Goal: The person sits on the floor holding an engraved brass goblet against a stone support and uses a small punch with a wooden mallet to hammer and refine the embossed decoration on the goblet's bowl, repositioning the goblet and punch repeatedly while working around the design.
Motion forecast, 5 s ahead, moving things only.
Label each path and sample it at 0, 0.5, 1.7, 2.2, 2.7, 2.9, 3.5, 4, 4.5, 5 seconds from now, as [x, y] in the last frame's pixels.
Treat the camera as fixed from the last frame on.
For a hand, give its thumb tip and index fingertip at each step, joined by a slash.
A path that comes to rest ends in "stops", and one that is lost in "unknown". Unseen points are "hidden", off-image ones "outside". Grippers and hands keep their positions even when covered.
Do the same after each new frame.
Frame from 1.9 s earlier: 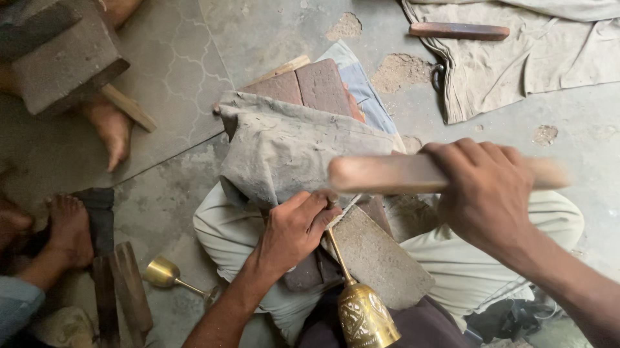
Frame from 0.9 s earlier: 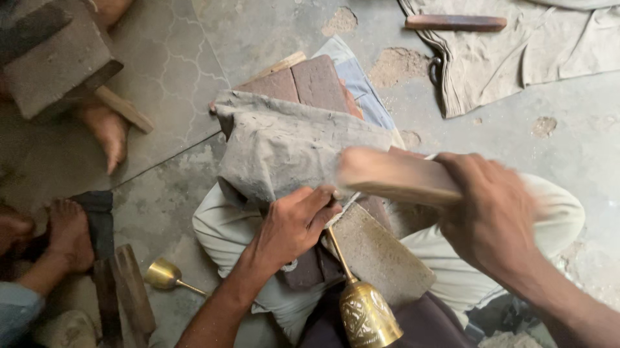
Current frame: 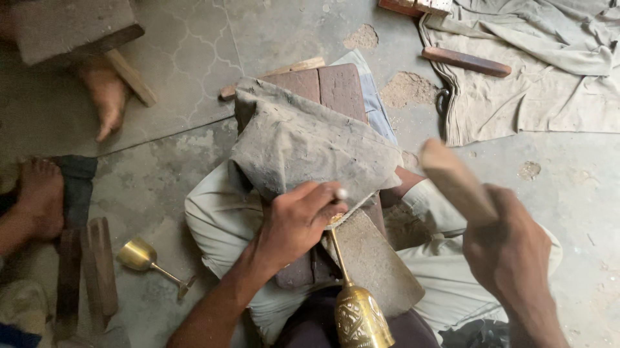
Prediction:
wooden mallet stick: [475, 198] [444, 180] [489, 202] [472, 201] [477, 212] [519, 200] [480, 200] [445, 193] [483, 208] [464, 215]
small metal punch: [339, 196] [336, 203] hidden [365, 202] [375, 205] [328, 200] [336, 206] [342, 211] hidden hidden
engraved brass goblet: [354, 295] [359, 291] [363, 293] [364, 294] [367, 294] [368, 292] [376, 290] [381, 294] stops
left hand: [346, 209]/[342, 189] [340, 212]/[335, 197] [346, 215]/[343, 201] [363, 216]/[364, 195] [362, 218]/[364, 201] [345, 209]/[338, 195] [342, 215]/[338, 199] [347, 219]/[341, 204] [344, 221]/[343, 206] [346, 225]/[350, 206]
right hand: [480, 220]/[484, 191] [454, 196]/[441, 166] [463, 193]/[452, 173] [481, 210]/[481, 182] [469, 230]/[473, 209] [493, 224]/[517, 199] [461, 192]/[435, 164] [467, 189]/[446, 164] [470, 208]/[446, 178] [483, 205]/[467, 187]

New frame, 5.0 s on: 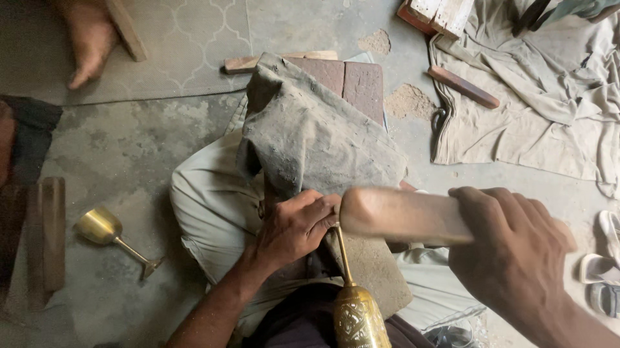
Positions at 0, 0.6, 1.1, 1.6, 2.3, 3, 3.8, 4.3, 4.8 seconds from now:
wooden mallet stick: [450, 218] [477, 219] [399, 268] hidden hidden [447, 219] [468, 223] [467, 201] [485, 205]
small metal punch: hidden [354, 206] [299, 202] [302, 226] [317, 187] [365, 203] [349, 192] [354, 201] [350, 198]
engraved brass goblet: [354, 294] [350, 289] [343, 278] [343, 280] [333, 293] [330, 298] [338, 298] [348, 299] [352, 299]
left hand: [333, 218]/[341, 200] [344, 212]/[359, 193] [302, 215]/[294, 199] [310, 236]/[310, 220] [332, 202]/[328, 183] [350, 218]/[356, 198] [346, 209]/[346, 191] [351, 217]/[351, 197] [352, 214]/[352, 192]
right hand: [467, 211]/[456, 193] [470, 227]/[463, 205] [407, 308]/[413, 267] [382, 329]/[384, 258] [360, 250]/[368, 232] [423, 243]/[440, 215] [466, 224]/[460, 204] [472, 201]/[476, 178] [475, 201]/[471, 183]

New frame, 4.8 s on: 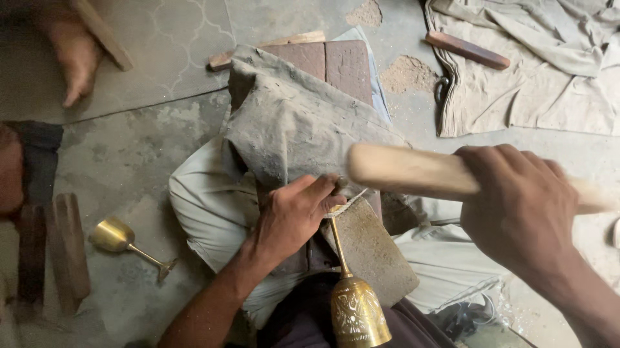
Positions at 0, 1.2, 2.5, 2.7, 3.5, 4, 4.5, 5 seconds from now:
wooden mallet stick: [480, 180] [479, 158] [462, 163] [471, 174] [475, 168] [450, 174] [445, 187] [442, 190]
small metal punch: [340, 185] [363, 192] hidden hidden [354, 186] [352, 186] [358, 186] [365, 187]
engraved brass goblet: [352, 284] [373, 279] [377, 277] [367, 277] [334, 280] stops
left hand: [345, 201]/[342, 179] [355, 198]/[365, 176] [338, 203]/[334, 187] [331, 199]/[323, 193] [347, 202]/[348, 179] [345, 203]/[346, 181] [345, 202]/[352, 178] [351, 202]/[354, 182]
right hand: [469, 177]/[464, 157] [485, 163]/[495, 124] [446, 159]/[428, 144] [459, 169]/[438, 151] [441, 196]/[445, 174] [444, 192]/[448, 167] [440, 192]/[441, 169] [437, 205]/[449, 184]

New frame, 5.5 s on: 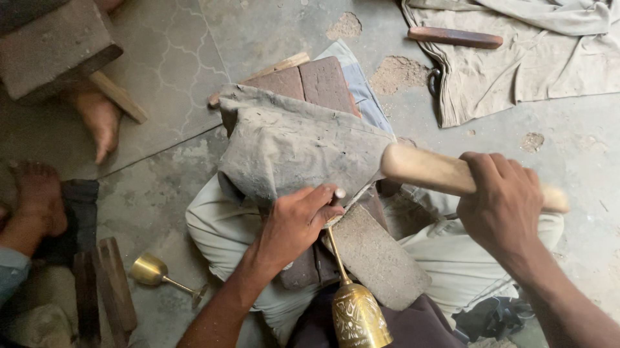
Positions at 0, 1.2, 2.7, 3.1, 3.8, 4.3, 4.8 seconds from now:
wooden mallet stick: [470, 179] [445, 179] [441, 160] [431, 155] [456, 168] [471, 178] [548, 157]
small metal punch: [337, 195] [341, 200] [323, 203] [328, 201] [333, 201] [350, 195] [368, 188]
engraved brass goblet: [352, 291] [353, 292] [361, 291] [363, 291] [364, 290] [365, 291] [370, 285]
left hand: [345, 210]/[336, 188] [341, 212]/[339, 192] [338, 211]/[328, 198] [340, 209]/[332, 192] [343, 209]/[336, 195] [346, 212]/[340, 191] [366, 205]/[367, 181]
right hand: [475, 179]/[466, 159] [448, 182]/[446, 161] [432, 178]/[428, 148] [446, 161]/[437, 142] [455, 165]/[442, 147] [468, 174]/[449, 153] [473, 193]/[472, 168]

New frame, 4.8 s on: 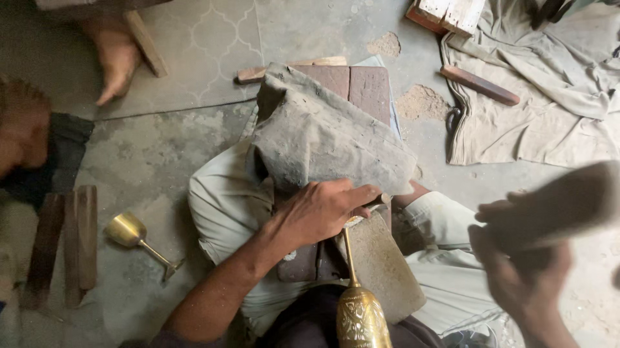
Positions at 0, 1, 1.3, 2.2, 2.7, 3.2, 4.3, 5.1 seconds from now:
wooden mallet stick: [552, 213] [449, 188] [480, 196] [476, 213] [487, 202] [496, 238] [405, 271] [475, 217]
small metal punch: [376, 201] [339, 204] hidden hidden [369, 203] [367, 201] [303, 224] hidden
engraved brass goblet: [356, 294] [366, 294] [368, 295] [369, 295] [367, 291] [362, 290] [343, 295] [343, 301]
left hand: [370, 217]/[377, 194] [352, 211]/[348, 196] [354, 212]/[348, 197] [355, 216]/[352, 194] [366, 215]/[372, 192] [360, 213]/[368, 191] [318, 241]/[313, 236] [341, 218]/[342, 195]
right hand: [475, 229]/[481, 206] [469, 186]/[433, 150] [483, 196]/[439, 163] [493, 221]/[457, 183] [494, 228]/[500, 177] [487, 241]/[486, 210] [396, 306]/[391, 278] [463, 216]/[462, 185]

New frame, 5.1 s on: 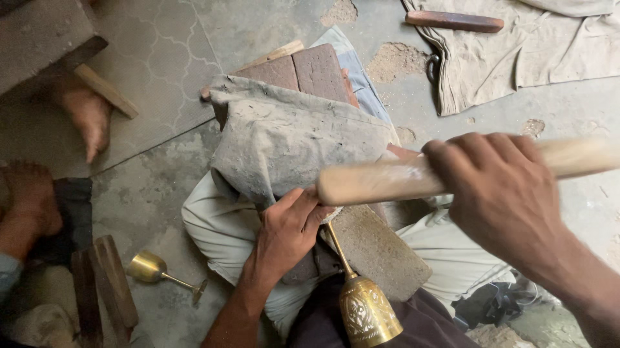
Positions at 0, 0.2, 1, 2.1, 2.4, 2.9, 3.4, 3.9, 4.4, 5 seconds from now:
wooden mallet stick: [465, 171] [454, 172] [440, 177] [489, 176] [417, 175] [472, 174] [445, 182] [462, 189] hidden hidden
small metal punch: hidden hidden [329, 199] [315, 200] [313, 207] [326, 202] [338, 197] [313, 199] [353, 278] [323, 268]
engraved brass goblet: [358, 285] [358, 286] [357, 287] [360, 284] [360, 282] [367, 280] [367, 277] [363, 276] [371, 251] [356, 257]
flat stone slab: [379, 250] [379, 250] [379, 250] [379, 250] [379, 250] [379, 250] [379, 250] [379, 250] [356, 234] [352, 235]
left hand: [331, 207]/[325, 185] [332, 208]/[329, 186] [331, 208]/[326, 188] [326, 209]/[318, 195] [326, 211]/[315, 200] [332, 209]/[328, 193] [339, 203]/[339, 180] [320, 210]/[314, 193] [361, 309]/[363, 270] [330, 296]/[333, 263]
right hand: [453, 172]/[444, 141] [444, 175]/[443, 145] [445, 180]/[441, 150] [476, 167]/[470, 148] [425, 189]/[420, 150] [413, 185]/[427, 153] [448, 182]/[444, 155] [460, 208]/[468, 187] [403, 250]/[405, 216] [385, 257]/[402, 249]

